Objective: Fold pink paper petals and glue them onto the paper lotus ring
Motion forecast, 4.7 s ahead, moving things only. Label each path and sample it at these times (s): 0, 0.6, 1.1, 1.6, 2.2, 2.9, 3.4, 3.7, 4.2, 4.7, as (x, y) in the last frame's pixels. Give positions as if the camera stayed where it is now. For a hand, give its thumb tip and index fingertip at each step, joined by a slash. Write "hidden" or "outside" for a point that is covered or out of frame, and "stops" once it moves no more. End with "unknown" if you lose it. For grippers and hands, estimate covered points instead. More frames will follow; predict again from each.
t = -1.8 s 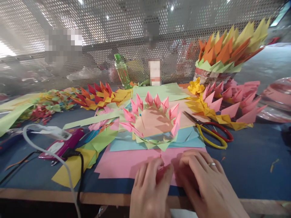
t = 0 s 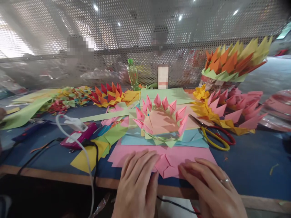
folded pink paper petal: (167, 165) (169, 170) (167, 171) (165, 168) (165, 167) (165, 166) (167, 166) (165, 166) (164, 168) (164, 175)
left hand: (151, 174)/(160, 161) (161, 183)/(170, 176) (160, 183)/(168, 176) (157, 181)/(162, 178) (154, 180)/(162, 177) (154, 182)/(164, 175) (164, 191)/(165, 174) (161, 184)/(165, 175) (155, 194)/(166, 189) (159, 195)/(165, 184)
right hand: (199, 184)/(182, 169) (195, 174)/(177, 158) (180, 176)/(169, 173) (174, 173)/(168, 176) (171, 168)/(172, 174) (171, 167)/(174, 170) (178, 167)/(172, 170) (178, 176)/(170, 174) (172, 191)/(167, 182) (182, 195)/(171, 188)

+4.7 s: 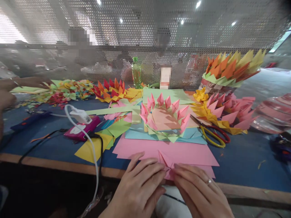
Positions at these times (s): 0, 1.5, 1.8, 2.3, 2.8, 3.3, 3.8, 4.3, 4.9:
folded pink paper petal: (168, 166) (174, 161) (174, 159) (174, 160) (173, 160) (175, 158) (174, 161) (170, 161) (171, 160)
left hand: (164, 182)/(169, 173) (169, 163)/(172, 168) (168, 161)/(171, 165) (166, 160)/(171, 163) (165, 159)/(171, 157) (163, 163)/(176, 151) (165, 164)/(177, 153) (180, 186)/(177, 164) (186, 183)/(178, 161)
right hand: (184, 183)/(173, 177) (183, 168)/(181, 168) (182, 166)/(181, 166) (181, 166)/(180, 164) (183, 162)/(183, 160) (188, 163)/(179, 155) (189, 174)/(177, 166) (190, 176)/(177, 169) (191, 180)/(180, 170)

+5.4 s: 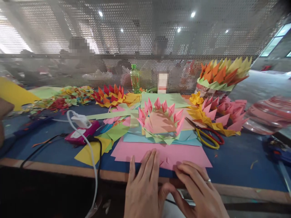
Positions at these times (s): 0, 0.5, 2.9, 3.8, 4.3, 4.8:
folded pink paper petal: (166, 163) (165, 174) (172, 171) (178, 180) (171, 168) (172, 168)
left hand: (171, 181)/(161, 156) (150, 176)/(148, 153) (179, 171)/(176, 181) (181, 183)/(179, 196) (171, 169)/(174, 188) (171, 169)/(175, 187)
right hand: (177, 184)/(175, 171) (177, 186)/(174, 183) unknown

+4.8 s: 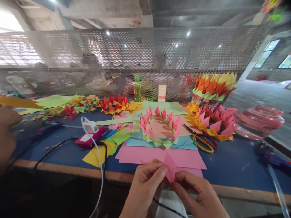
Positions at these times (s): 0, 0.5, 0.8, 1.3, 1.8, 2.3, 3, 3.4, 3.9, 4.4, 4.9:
folded pink paper petal: (170, 167) (170, 166) (170, 167) (169, 170) (167, 172) (167, 170) (167, 168) (172, 175) (176, 177) (169, 169) (170, 168)
left hand: (169, 167)/(172, 183) (170, 165)/(172, 180) (169, 166)/(173, 185) (174, 171)/(172, 174) (168, 163)/(167, 180) (167, 161)/(164, 180) (167, 162)/(166, 179) (176, 180)/(175, 188) (180, 181)/(180, 185) (170, 168)/(171, 176) (173, 167)/(174, 178)
right hand: (172, 181)/(171, 192) (173, 179)/(175, 193) (174, 180)/(177, 195) (173, 182)/(176, 198) (171, 183)/(173, 199) (170, 185)/(173, 198) (173, 180)/(176, 193) (184, 166)/(182, 175) (179, 167)/(177, 171) (178, 176)/(176, 184) (173, 179)/(175, 190)

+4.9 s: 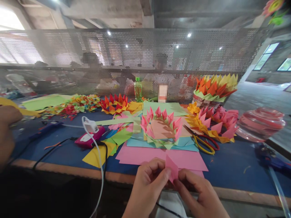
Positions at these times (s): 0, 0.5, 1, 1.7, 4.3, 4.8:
folded pink paper petal: (171, 169) (171, 174) (170, 174) (177, 170) (158, 154) (158, 155)
dark blue hot glue gun: (275, 159) (275, 159) (275, 159) (275, 159) (186, 173) (187, 175)
left hand: (176, 169)/(176, 180) (174, 163)/(174, 176) (167, 157)/(164, 168) (178, 162)/(175, 172) (156, 146)/(156, 159) (156, 147)/(156, 160)
right hand: (174, 180)/(176, 192) (175, 184)/(179, 196) (176, 181)/(179, 197) (185, 183)/(187, 192) (189, 181)/(191, 185) (189, 182)/(190, 185)

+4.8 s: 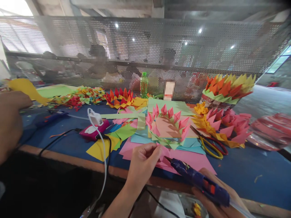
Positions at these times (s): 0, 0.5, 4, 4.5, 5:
folded pink paper petal: (164, 154) (163, 152) (153, 150) (155, 150) (159, 151)
dark blue hot glue gun: (200, 180) (202, 181) outside outside outside
left hand: (162, 146)/(161, 159) (161, 146)/(159, 157) (149, 143)/(149, 142) (152, 143)/(153, 144) (157, 143)/(157, 152)
right hand: (196, 186)/(197, 190) (198, 187)/(197, 190) outside unknown

